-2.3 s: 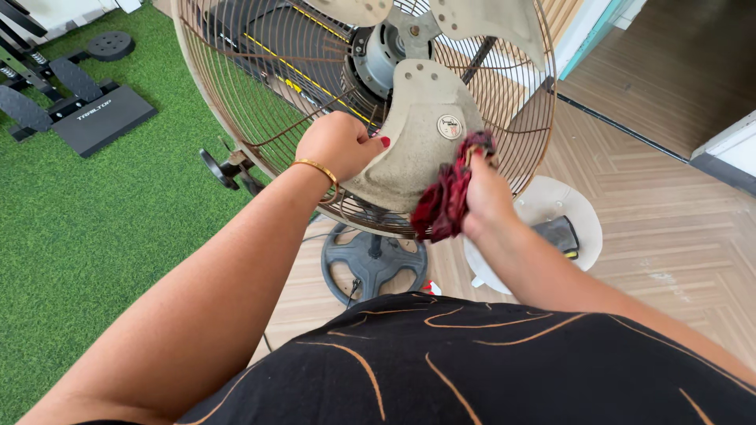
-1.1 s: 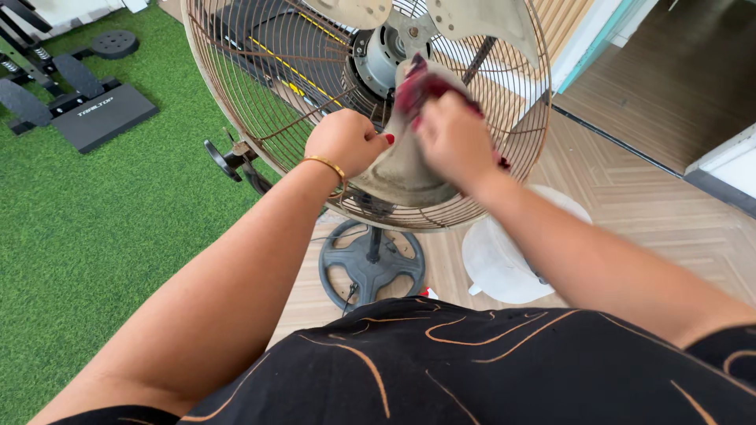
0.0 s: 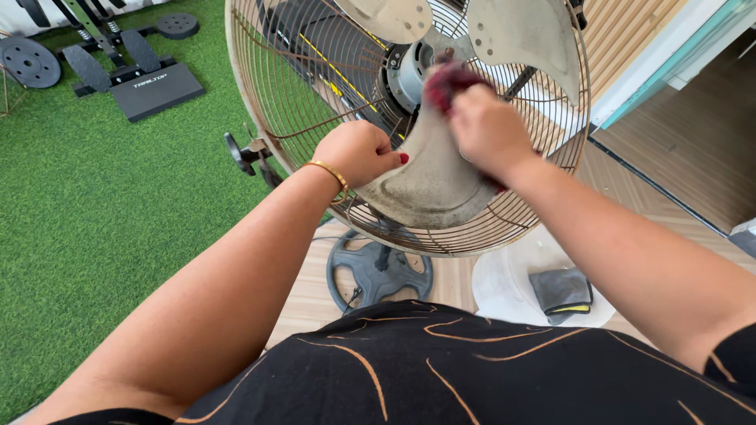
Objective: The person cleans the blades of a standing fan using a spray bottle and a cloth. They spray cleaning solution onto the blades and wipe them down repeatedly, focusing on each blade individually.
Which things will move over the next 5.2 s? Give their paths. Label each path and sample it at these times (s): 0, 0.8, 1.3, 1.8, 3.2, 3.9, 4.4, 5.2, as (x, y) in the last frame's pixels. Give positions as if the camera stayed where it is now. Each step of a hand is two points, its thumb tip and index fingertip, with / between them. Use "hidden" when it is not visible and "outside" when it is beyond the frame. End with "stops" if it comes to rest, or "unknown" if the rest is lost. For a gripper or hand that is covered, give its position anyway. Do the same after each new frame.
red patterned cloth: (449, 87) (388, 172) (394, 122) (387, 122) (409, 209) (461, 149) (409, 160) (611, 253)
left hand: (403, 161)/(378, 166) (347, 145)/(343, 140) (344, 158)/(348, 106) (341, 160)/(346, 104) (349, 157)/(353, 111) (351, 163)/(355, 119) (348, 159)/(352, 114) (476, 154)/(483, 80)
right hand: (449, 121)/(454, 120) (366, 206)/(370, 193) (378, 151)/(376, 139) (374, 151)/(376, 140) (436, 218)/(437, 214) (459, 178)/(460, 175) (381, 191)/(381, 181) (648, 221)/(652, 231)

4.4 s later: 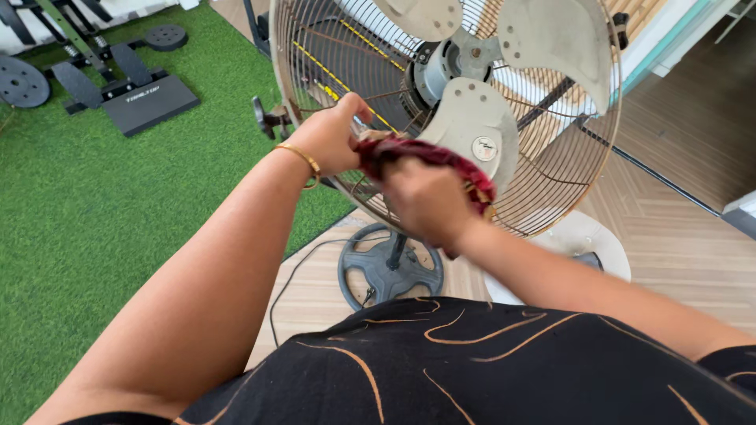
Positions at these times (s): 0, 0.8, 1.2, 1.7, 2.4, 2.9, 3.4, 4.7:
red patterned cloth: (425, 158) (625, 241) (574, 213) (546, 217) (429, 344) (464, 349) (473, 329) (450, 281)
Mr Muscle spray bottle: (448, 307) (448, 307) (448, 307) (448, 307) (448, 307) (448, 307) (452, 177) (522, 266)
left hand: (364, 161)/(366, 116) (497, 150)/(502, 76) (585, 203)/(582, 152) (482, 306)/(460, 272) (449, 312)/(438, 313) (471, 361)/(461, 366) (505, 345)/(496, 351) (486, 283)/(461, 287)
right hand: (398, 191)/(398, 181) (662, 208)/(665, 217) (595, 151)/(575, 147) (535, 183)/(533, 184) (454, 245)/(455, 257) (470, 263)/(472, 263) (465, 173)/(461, 164) (463, 248)/(456, 234)

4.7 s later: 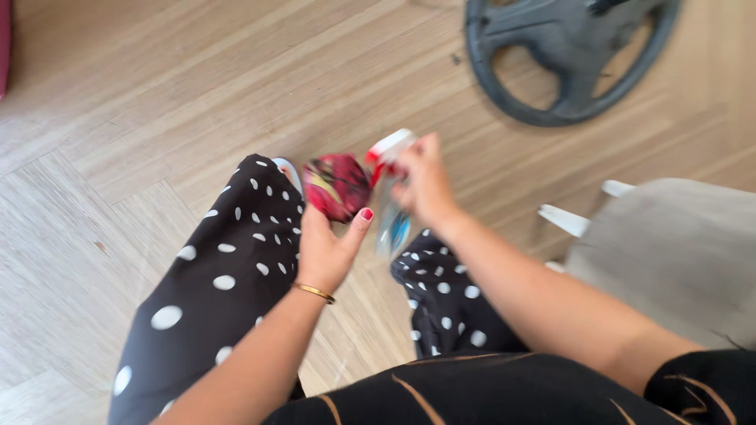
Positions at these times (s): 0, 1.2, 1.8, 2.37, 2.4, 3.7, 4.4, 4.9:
red patterned cloth: (335, 187) (403, 234) (365, 184) (409, 198) (412, 198) (602, 200) (376, 155) (416, 208)
Mr Muscle spray bottle: (393, 195) outside outside outside outside outside (542, 143) (542, 143)
left hand: (370, 215)/(345, 203) (395, 198)/(399, 200) (379, 168)/(349, 163) (429, 139)/(404, 133) (432, 138)/(407, 131) (392, 137)/(365, 140) (357, 120)/(353, 144) (342, 114)/(341, 139)
right hand: (390, 184)/(392, 164) (563, 177)/(574, 129) (554, 201)/(543, 181) (615, 238)/(599, 212) (619, 239)/(603, 213) (658, 125)/(685, 82) (389, 163)/(394, 151) (398, 123)/(397, 114)

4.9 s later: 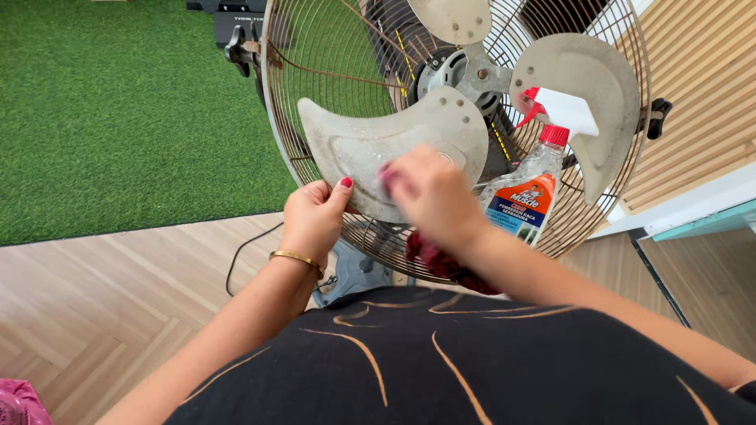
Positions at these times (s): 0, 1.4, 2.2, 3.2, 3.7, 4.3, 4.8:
red patterned cloth: (435, 253) (386, 218) (467, 220) (431, 250) (422, 240) (415, 231) (419, 244)
left hand: (350, 181)/(352, 202) (350, 177)/(352, 201) (345, 173)/(347, 195) (351, 178)/(349, 202) (341, 176)/(347, 196) stops
right hand: (404, 182)/(402, 174) (389, 216)/(389, 211) (461, 160)/(459, 156) (402, 208)/(405, 206) (348, 179)/(352, 173) (352, 179)/(352, 173) (387, 204)/(382, 198)

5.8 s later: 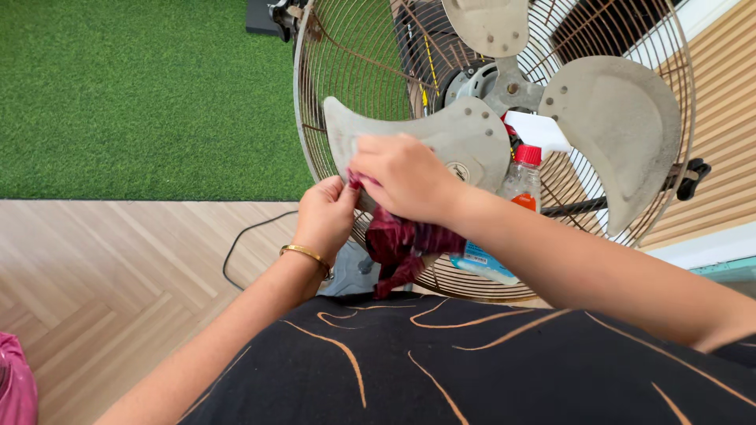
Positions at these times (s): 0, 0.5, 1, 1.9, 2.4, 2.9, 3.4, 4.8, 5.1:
red patterned cloth: (402, 238) (394, 222) (395, 221) (399, 226) (394, 222) (439, 188) (396, 229) (418, 240) (369, 245)
left hand: (360, 182)/(362, 200) (362, 182)/(358, 195) (361, 183)/(357, 194) (365, 187)/(364, 197) (366, 189)/(362, 202) (342, 171)/(343, 191) (382, 147)/(376, 163) (340, 142)/(328, 152) (341, 141)/(328, 149)
right hand: (363, 178)/(359, 172) (363, 165)/(361, 162) (358, 168)/(355, 164) (363, 175)/(360, 171) (368, 170)/(362, 164) (468, 111)/(452, 107) (384, 197)/(401, 156) (439, 135)/(440, 127) (362, 176)/(360, 162)

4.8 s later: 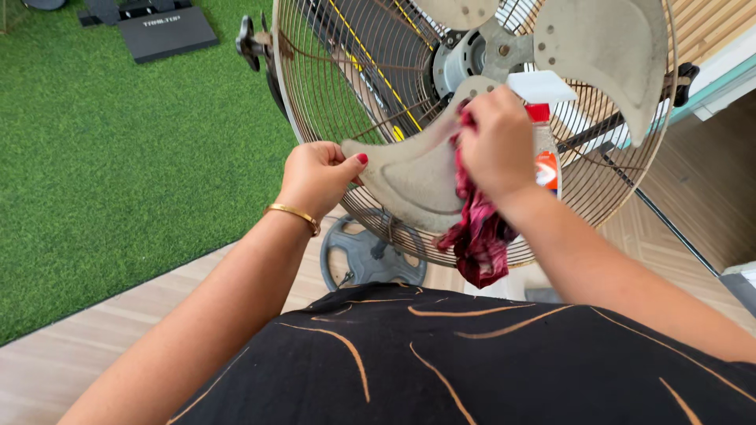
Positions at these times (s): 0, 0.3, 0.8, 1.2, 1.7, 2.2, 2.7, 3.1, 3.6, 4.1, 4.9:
red patterned cloth: (477, 224) (439, 247) (453, 230) (433, 246) (445, 241) (446, 246) (467, 220) (458, 262) (457, 266) (460, 273) (445, 267)
right hand: (462, 124)/(461, 116) (405, 187)/(400, 175) (424, 147)/(418, 132) (398, 179)/(397, 163) (423, 176)/(419, 164) (411, 184)/(408, 175) (383, 193)/(377, 182) (403, 211)/(398, 195) (403, 221)/(398, 211) (425, 234)/(413, 223) (395, 230)/(385, 221)

